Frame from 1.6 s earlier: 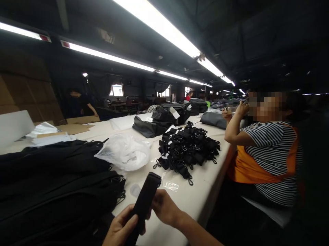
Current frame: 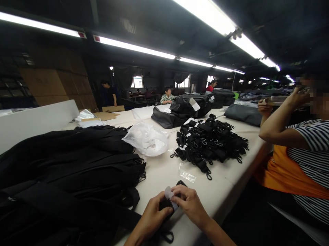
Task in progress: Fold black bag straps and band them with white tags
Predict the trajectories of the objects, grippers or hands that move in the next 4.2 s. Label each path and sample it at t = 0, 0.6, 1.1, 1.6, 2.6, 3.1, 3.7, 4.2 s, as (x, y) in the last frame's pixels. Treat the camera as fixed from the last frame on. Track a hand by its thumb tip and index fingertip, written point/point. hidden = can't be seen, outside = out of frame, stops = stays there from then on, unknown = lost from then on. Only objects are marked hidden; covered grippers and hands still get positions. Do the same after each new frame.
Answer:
black bag strap: (169, 202) (168, 207) (166, 209) (165, 214) (165, 214) (162, 203) (164, 202) (167, 193)
white serrated tag: (171, 195) (166, 195) (165, 195) (161, 197) (163, 196) (159, 193) (157, 189) (160, 187)
left hand: (172, 209)/(176, 196) (166, 193)/(168, 196) (165, 190)/(168, 195) (161, 192)/(166, 197) (161, 191)/(161, 198) (153, 186)/(152, 192) (149, 183)/(150, 189) (152, 184)/(153, 188)
right hand: (171, 197)/(171, 199) (165, 192)/(168, 196) (164, 192)/(164, 192) (163, 192)/(164, 197) (162, 196)/(165, 205) (161, 190)/(163, 203) (159, 187)/(161, 192) (161, 187)/(168, 194)

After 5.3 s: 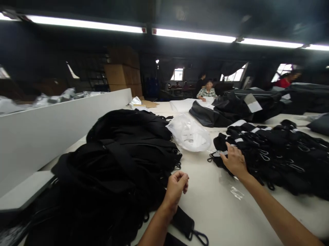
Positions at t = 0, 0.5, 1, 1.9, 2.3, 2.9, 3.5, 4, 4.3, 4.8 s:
black bag strap: (221, 152) (217, 164) (217, 164) hidden hidden hidden hidden hidden hidden hidden
white serrated tag: (221, 154) (216, 159) (216, 159) hidden hidden hidden hidden hidden hidden hidden
black bag strap: (125, 163) (125, 163) (163, 154) hidden outside outside hidden outside outside outside
left hand: (188, 173)/(186, 180) (196, 190)/(194, 191) unknown
right hand: (220, 151)/(224, 144) (129, 181)/(136, 168) (159, 155)/(160, 155) unknown

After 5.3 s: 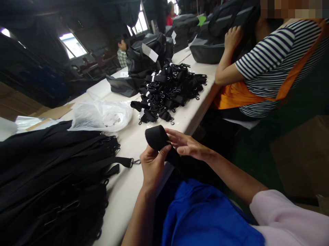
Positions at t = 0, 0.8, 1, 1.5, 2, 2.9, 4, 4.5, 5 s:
black bag strap: (159, 139) (169, 154) (166, 149) (156, 147) (149, 152) (137, 148) (170, 144) (157, 143) (165, 143)
left hand: (170, 147)/(168, 142) (148, 143)/(140, 135) (164, 159)/(168, 151) (145, 146)/(148, 137) (136, 153)/(134, 146) unknown
right hand: (177, 151)/(162, 130) (174, 159)/(166, 160) (170, 143)/(159, 142) (164, 164)/(163, 143) (171, 160)/(165, 150) (172, 166)/(166, 162) (181, 145)/(172, 146) (164, 148)/(163, 147) (164, 144)/(165, 141)

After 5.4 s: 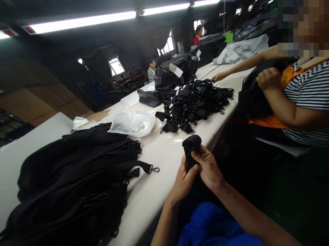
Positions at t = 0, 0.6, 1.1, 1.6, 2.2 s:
black bag strap: (191, 150) (182, 157) (120, 156) (120, 156) (146, 157)
white serrated tag: hidden hidden hidden (142, 146) (147, 158)
left hand: (197, 164)/(193, 151) (177, 162)/(180, 162) (120, 156)/(127, 154) (118, 156)/(126, 153) (143, 158)/(150, 155)
right hand: (191, 152)/(191, 146) (188, 153)/(188, 142) (147, 149)/(143, 143) (142, 144)/(146, 146) (158, 160)/(160, 158)

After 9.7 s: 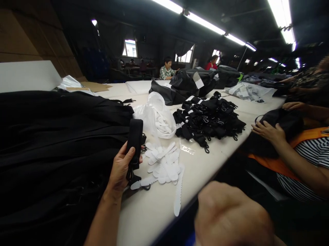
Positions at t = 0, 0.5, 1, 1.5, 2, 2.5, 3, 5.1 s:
black bag strap: (134, 147) (135, 146) (159, 153) (133, 146) (136, 148) (153, 152) (140, 148) (171, 162)
white serrated tag: hidden (157, 152) (167, 152) (211, 130) (152, 152) (159, 160) (155, 153) (158, 156)
left hand: (136, 147)/(136, 140) (136, 147)/(138, 140) (158, 157)/(160, 153) (136, 148)/(137, 147) (139, 148)/(141, 147) (153, 154)/(156, 153) (142, 149)/(143, 146) (167, 166)/(160, 148)
right hand: (195, 237)/(196, 224) (161, 152)/(161, 154) (163, 149)/(166, 153) (217, 129)/(215, 130) (156, 156)/(151, 153) (155, 154)/(162, 158) (180, 139)/(180, 140) (171, 159)/(175, 164)

